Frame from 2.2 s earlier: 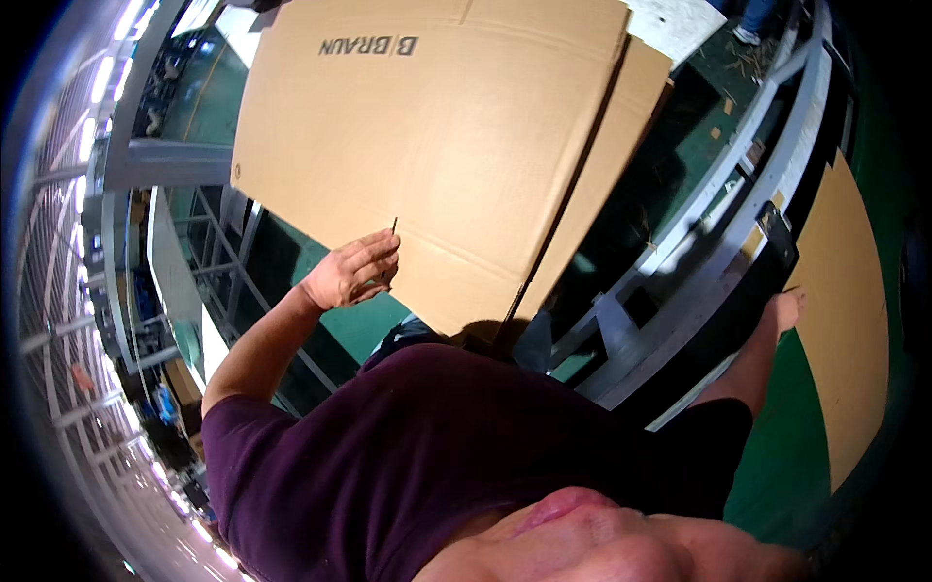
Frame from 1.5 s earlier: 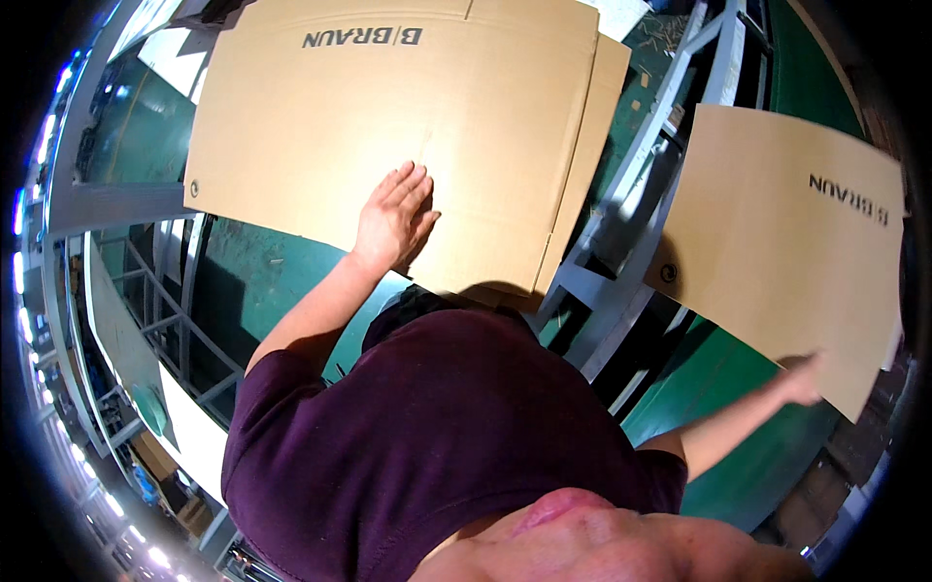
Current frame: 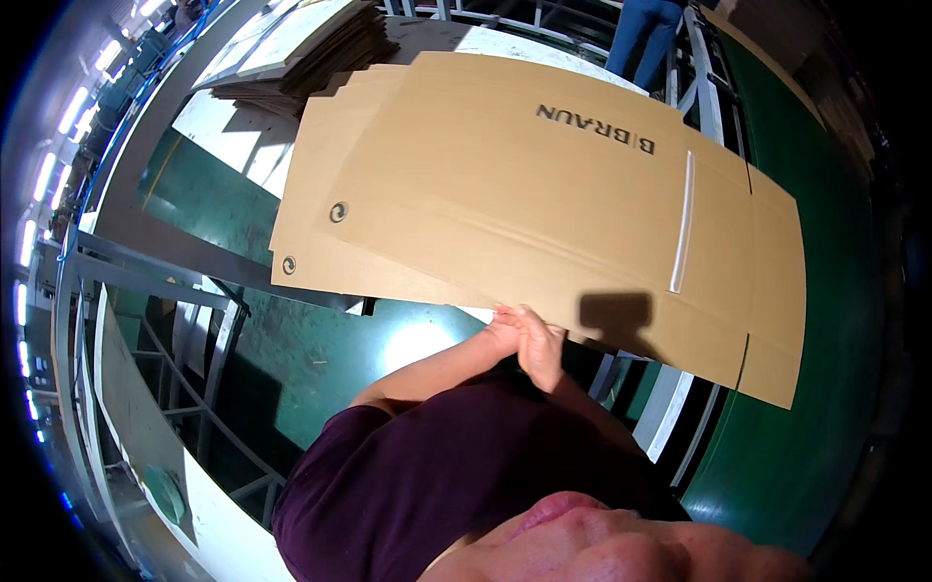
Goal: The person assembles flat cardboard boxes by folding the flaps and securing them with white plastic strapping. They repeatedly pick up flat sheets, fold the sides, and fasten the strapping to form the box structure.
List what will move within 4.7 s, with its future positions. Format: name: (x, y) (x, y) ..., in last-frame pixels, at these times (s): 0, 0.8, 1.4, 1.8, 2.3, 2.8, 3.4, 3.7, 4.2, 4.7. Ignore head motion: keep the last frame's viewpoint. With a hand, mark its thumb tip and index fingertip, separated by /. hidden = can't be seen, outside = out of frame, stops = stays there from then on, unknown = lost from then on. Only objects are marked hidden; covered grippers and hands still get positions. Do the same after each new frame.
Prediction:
brown B|BRAUN cardboard box blank: (561, 211) (501, 207) (531, 218) (493, 200) (490, 209) (499, 199) (484, 183) (496, 186) (476, 185) (476, 185)
brown B|BRAUN cardboard box blank: hidden hidden (744, 542) (744, 542) (744, 542) (744, 542) (744, 542) (744, 542) (769, 400) (836, 364)
left hand: (542, 326)/(544, 315) (349, 239)/(357, 234) (521, 315)/(532, 302) (530, 308)/(533, 301) (533, 313)/(546, 290) (542, 307)/(555, 287) (544, 326)/(554, 313) (542, 314)/(543, 300) (507, 297)/(520, 273) (501, 286)/(515, 261)
right hand: (521, 310)/(510, 307) (598, 327)/(563, 343) (707, 347)/(720, 340) (550, 302)/(552, 287) (597, 290)/(604, 274) (671, 180)/(659, 187) (675, 188)/(672, 207) (642, 214)/(645, 220) (692, 452)/(703, 449) (750, 366)/(757, 357)

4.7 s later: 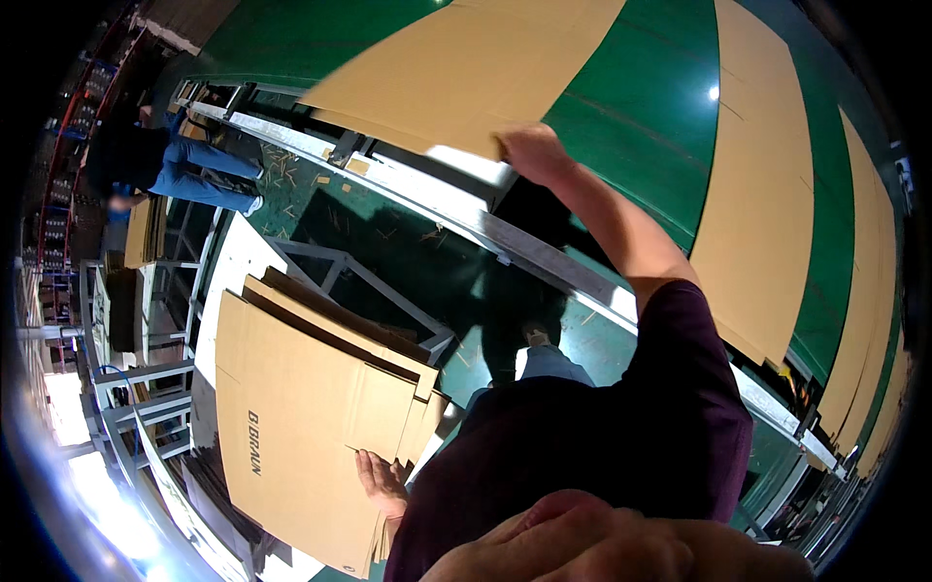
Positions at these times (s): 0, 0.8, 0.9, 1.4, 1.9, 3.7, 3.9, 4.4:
brown B|BRAUN cardboard box blank: (466, 65) (353, 177) (331, 180) (370, 124) (237, 460) (309, 482) (311, 468) (312, 454)
left hand: (393, 463)/(370, 453) (411, 459)/(385, 450) (413, 458)/(387, 450) (406, 442)/(381, 435) (408, 437)/(394, 425) (410, 444)/(400, 445) stops
right hand: (507, 154)/(497, 140) (457, 132)/(451, 140) (430, 100)/(427, 104) outside (389, 287)/(376, 262) (393, 442)/(375, 439) (406, 432)/(387, 431) (403, 427)/(381, 433)

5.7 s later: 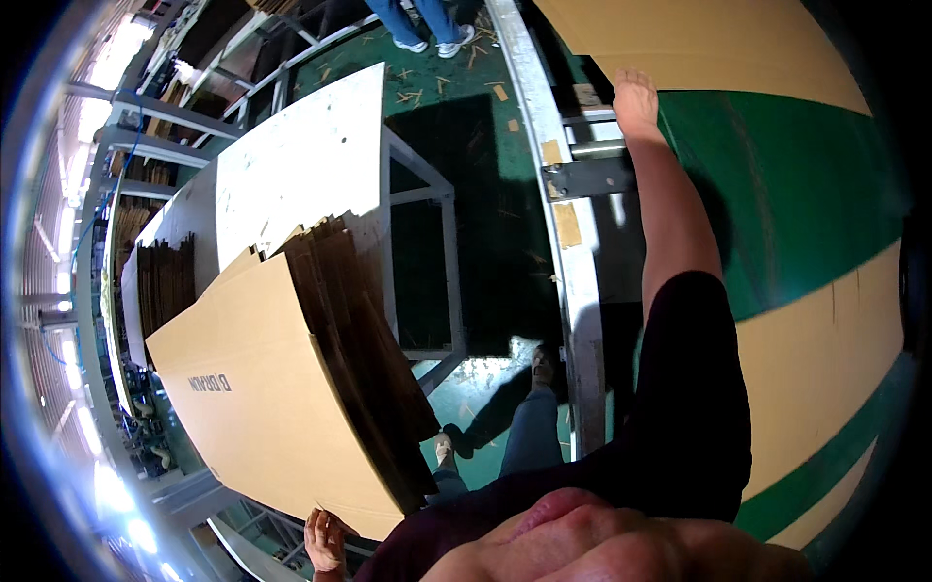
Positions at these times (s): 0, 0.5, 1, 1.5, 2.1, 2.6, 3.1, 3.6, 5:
brown B|BRAUN cardboard box blank: (706, 44) (834, 115) (712, 363) (607, 178) (280, 567) (265, 496) (250, 529) (244, 511) (270, 470)
left hand: (342, 530)/(334, 520) (330, 499)/(327, 490) (336, 477)/(328, 467) (326, 482)/(327, 478) (355, 496)/(345, 484) (372, 511)/(370, 501) (341, 542)/(330, 538) (353, 526)/(342, 524) (332, 509)/(314, 491)
right hand: (621, 83)/(621, 78) (895, 265)/(899, 242) unknown

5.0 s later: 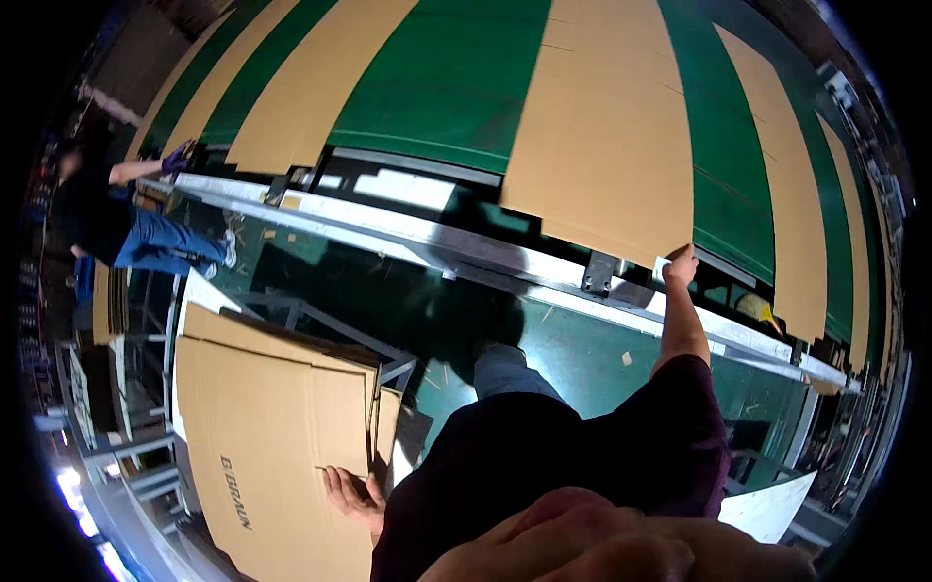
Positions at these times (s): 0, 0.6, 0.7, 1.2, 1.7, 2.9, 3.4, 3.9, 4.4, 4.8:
brown B|BRAUN cardboard box blank: (604, 131) (553, 140) (600, 160) (534, 165) (280, 277) (293, 462) (293, 433) (299, 470) (298, 469) (300, 456)
left hand: (369, 476)/(337, 469) (366, 467)/(337, 461) (368, 466)/(338, 461) (355, 455)/(328, 449) (367, 444)/(345, 434) (378, 480)/(353, 477) (354, 440)/(339, 434) (372, 457)/(364, 456) (368, 456)/(344, 452) (371, 454)/(354, 449)
right hand: (673, 251)/(684, 242) (745, 213)/(761, 207) (760, 124)/(779, 124) (580, 237)/(577, 226) (357, 479)/(345, 464) (384, 254)/(376, 253) (329, 195)/(325, 183) (351, 434)/(334, 438) (334, 399)/(315, 391) (226, 294)/(237, 292)

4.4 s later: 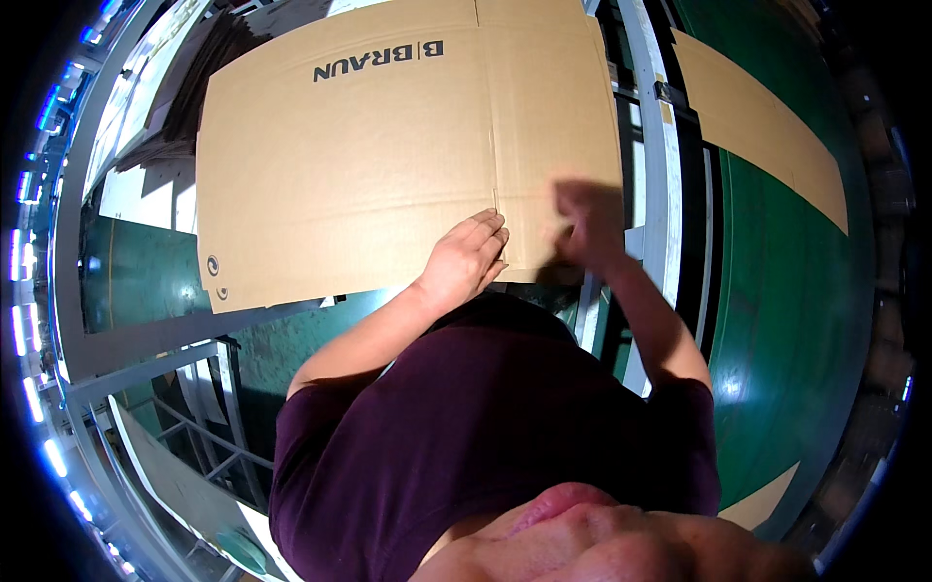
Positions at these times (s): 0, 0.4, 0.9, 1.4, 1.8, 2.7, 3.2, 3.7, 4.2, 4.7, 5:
brown B|BRAUN cardboard box blank: (408, 153) (410, 147) (395, 141) (442, 137) (428, 148) (428, 148) (428, 148) (428, 148) hidden hidden hidden
brown B|BRAUN cardboard box blank: (765, 124) (765, 124) (765, 124) (765, 124) (749, 108) (752, 132) (730, 132) (539, 126) (440, 229) (524, 167) (491, 175)
left hand: (503, 263)/(505, 236) (505, 265)/(512, 247) (517, 274)/(526, 266) (485, 270)/(496, 245) (453, 313)/(456, 293) (501, 224)/(484, 183) (508, 201)/(466, 150) (498, 253)/(492, 229) (407, 343)/(406, 330) (572, 304)/(589, 283) (527, 286)/(531, 270)
right hand: (554, 212)/(553, 184) (609, 61)/(604, 70) (615, 69)/(620, 88) (660, 116)/(666, 111) (708, 135)/(713, 127) (796, 198)/(793, 205) (719, 167)/(714, 162) (517, 246)/(508, 226) (370, 321)/(357, 322) (740, 297)/(734, 281) (686, 264)/(706, 230)

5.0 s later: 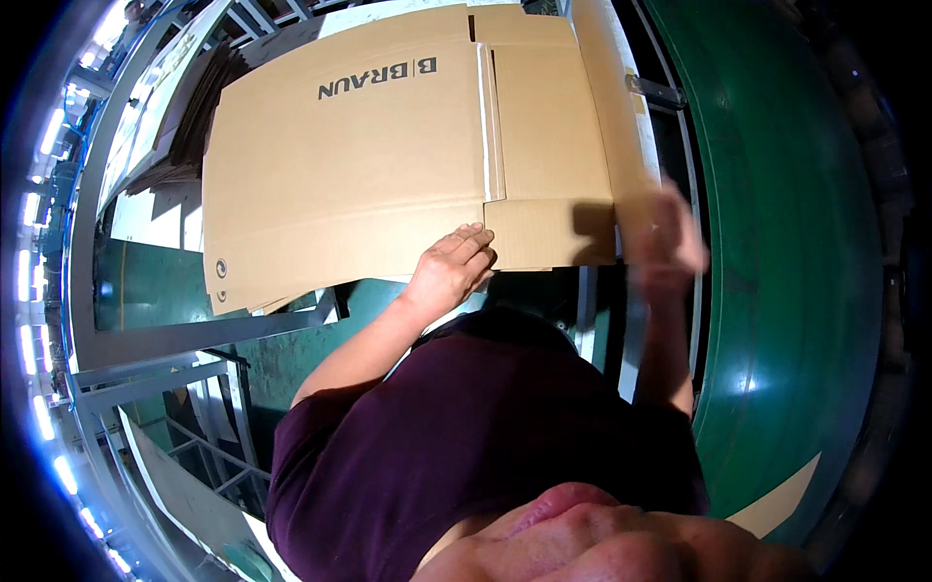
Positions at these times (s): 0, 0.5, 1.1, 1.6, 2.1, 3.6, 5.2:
brown B|BRAUN cardboard box blank: (422, 160) (398, 161) (403, 151) (411, 142) (408, 138) (324, 154) (392, 172)
left hand: (490, 272)/(491, 255) (491, 270)/(484, 254) (486, 272)/(482, 251) (482, 218)/(490, 133) (483, 198)/(478, 115) (221, 170)/(215, 190) (454, 267)/(455, 226)
right hand: (643, 232)/(658, 194) (501, 250)/(487, 225) (504, 256)/(485, 230) (565, 169)/(579, 143) (595, 103)/(583, 117) (524, 116)/(526, 88) (480, 133)/(475, 104)

